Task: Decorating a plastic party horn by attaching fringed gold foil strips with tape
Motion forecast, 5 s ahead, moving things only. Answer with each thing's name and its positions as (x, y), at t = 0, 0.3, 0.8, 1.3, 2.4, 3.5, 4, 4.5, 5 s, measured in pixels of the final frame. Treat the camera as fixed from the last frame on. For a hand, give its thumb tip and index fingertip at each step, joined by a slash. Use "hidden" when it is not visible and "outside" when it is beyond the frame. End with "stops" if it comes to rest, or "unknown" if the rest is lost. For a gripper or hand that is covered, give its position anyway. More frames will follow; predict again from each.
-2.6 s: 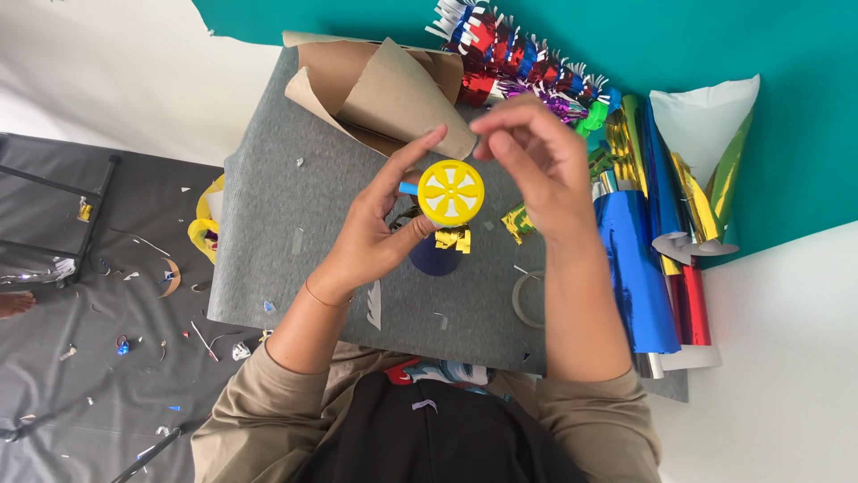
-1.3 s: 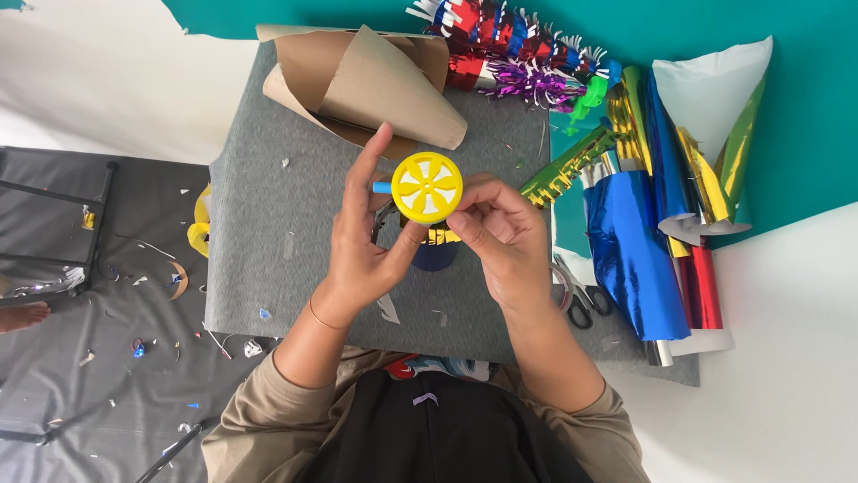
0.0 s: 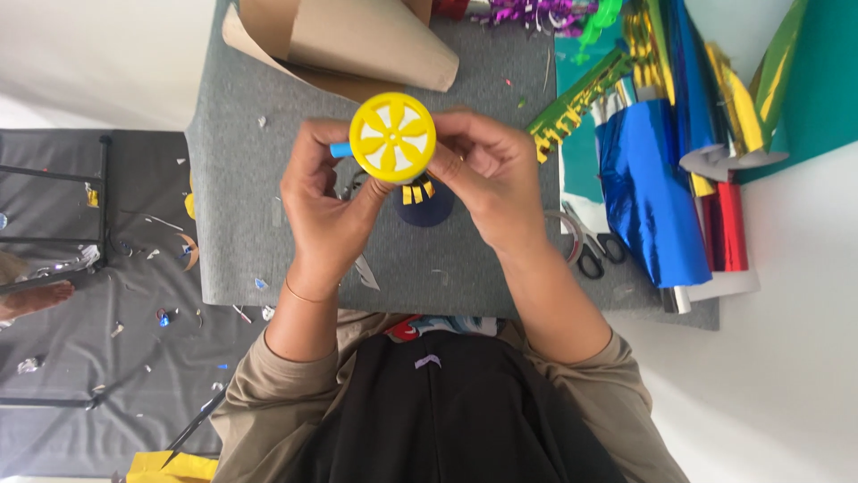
party horn with yellow cap and dark blue cone: (399, 154) (399, 152) (397, 152) (399, 152) (403, 147) (389, 129) (393, 128) (395, 128) (390, 121)
fringed gold foil strip: (417, 192) (418, 191) (416, 191) (418, 193) (421, 184) (416, 149) (424, 148) (422, 151) (425, 143)
left hand: (399, 167)/(360, 140) (397, 166)/(360, 138) (395, 167)/(363, 156) (372, 144)/(363, 145) (398, 113)/(386, 88) (386, 140)/(374, 124) (394, 138)/(379, 111) (393, 141)/(377, 101) (390, 134)/(373, 112)
right hand: (418, 148)/(417, 128) (416, 143)/(400, 113) (417, 159)/(400, 135) (414, 164)/(395, 138) (418, 123)/(394, 106) (437, 142)/(436, 156) (433, 169)/(430, 172) (458, 139)/(451, 140) (441, 173)/(433, 162)

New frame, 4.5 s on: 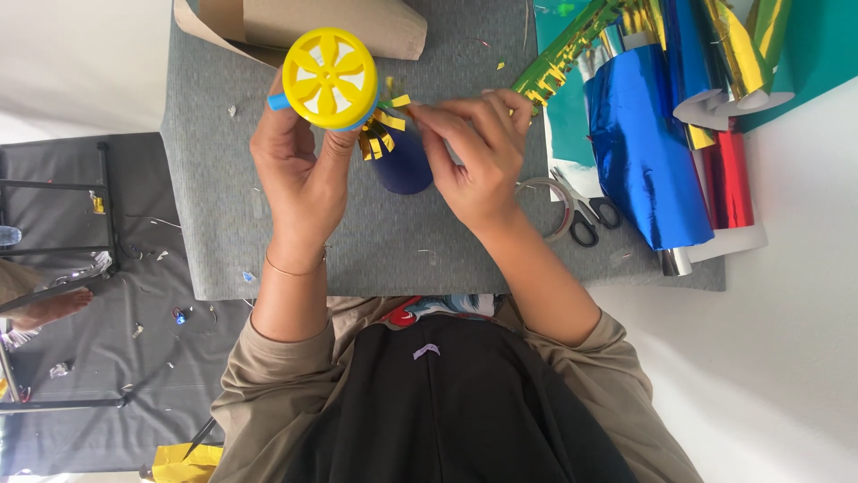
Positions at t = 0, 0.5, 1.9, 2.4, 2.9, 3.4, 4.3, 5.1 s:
fringed gold foil strip: (385, 126) (387, 117) (393, 133) (382, 160) stops
roll of clear tape: (544, 209) (544, 209) (544, 209) (532, 200) (449, 251) (447, 252) (459, 248) (480, 264)
left hand: (349, 118)/(328, 77) (348, 112)/(329, 89) (353, 126)/(336, 124) (325, 203)/(296, 139) (426, 253)/(447, 245) (424, 262)/(440, 255) (439, 243)/(451, 224) (480, 247)/(480, 242)
right hand: (422, 110)/(414, 112) (408, 148)/(397, 137) (477, 169)/(482, 153) (519, 235)/(528, 235) (500, 286)/(497, 283) (501, 274)/(487, 249) (491, 242)/(488, 244) (452, 291)/(473, 217)

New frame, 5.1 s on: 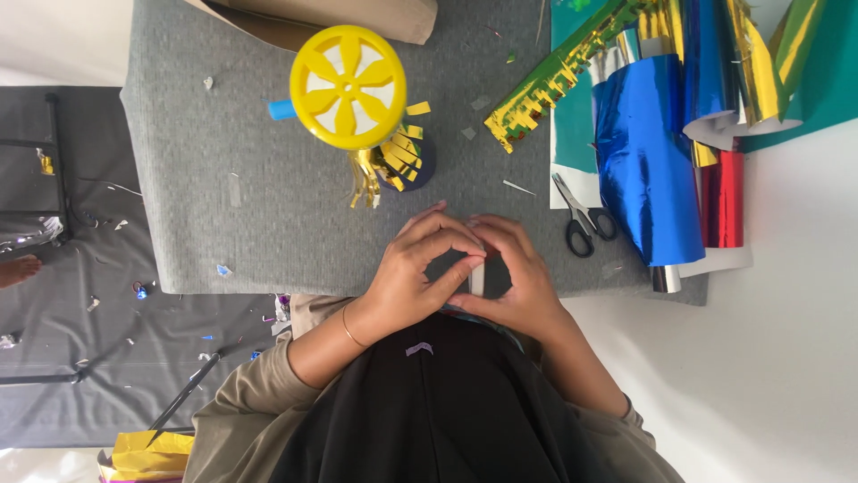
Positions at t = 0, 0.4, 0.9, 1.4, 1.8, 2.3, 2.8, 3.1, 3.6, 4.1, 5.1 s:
party horn with yellow cap and dark blue cone: (361, 107) (361, 107) (361, 107) (361, 107) (361, 107) (361, 107) (375, 114) (378, 112) (376, 110) (366, 108) (364, 117)
fringed gold foil strip: (387, 160) (387, 160) (387, 160) (387, 160) (387, 160) (387, 160) (391, 160) (391, 147) (371, 146) (360, 143) (383, 123)
roll of clear tape: (476, 274) (470, 257) (469, 251) (476, 256) (463, 249) (464, 231) stops
black-handled scissors: (581, 219) (581, 219) (579, 221) (540, 265) (547, 244) (532, 199) (564, 209) stops
left hand: (480, 258)/(480, 254) (480, 261)/(482, 231) (480, 256)/(482, 227) (492, 266)/(495, 235) (464, 268)/(478, 211) (338, 207)/(320, 172) (369, 146)/(272, 26) (345, 125)/(243, 8) (319, 148)/(215, 43) (302, 155)/(170, 76) (342, 120)/outside
right hand: (445, 299)/(471, 224) (509, 259)/(540, 210) (586, 246)/(592, 227) (548, 292)/(546, 256) (547, 264)/(552, 231) (530, 209)/(537, 189) (407, 167)/(424, 83) (395, 160)/(399, 94) (387, 163)/(392, 107) (375, 168)/(381, 108) (375, 177)/(384, 128)

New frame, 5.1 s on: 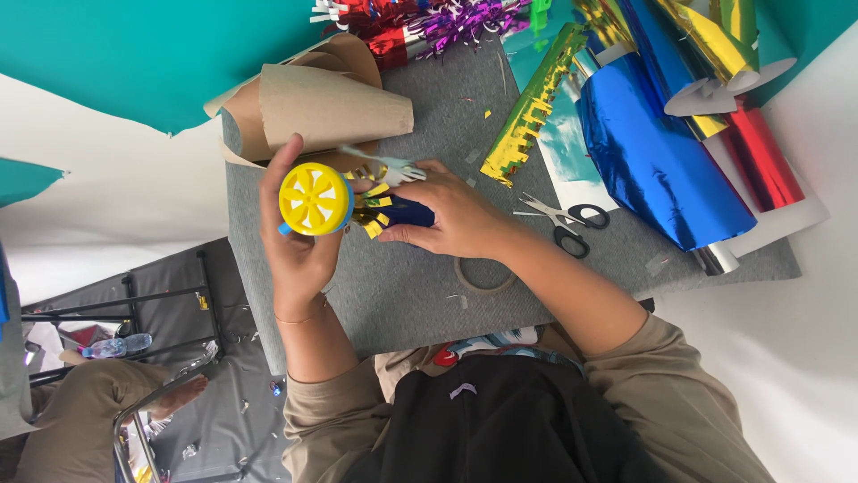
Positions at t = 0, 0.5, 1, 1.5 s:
left hand: (338, 210)/(288, 144) (367, 223)/(290, 149) (355, 219)/(276, 148) (365, 216)/(276, 151)
right hand: (381, 242)/(379, 204) (378, 239)/(398, 176) (377, 189)/(374, 178) (389, 200)/(385, 207)

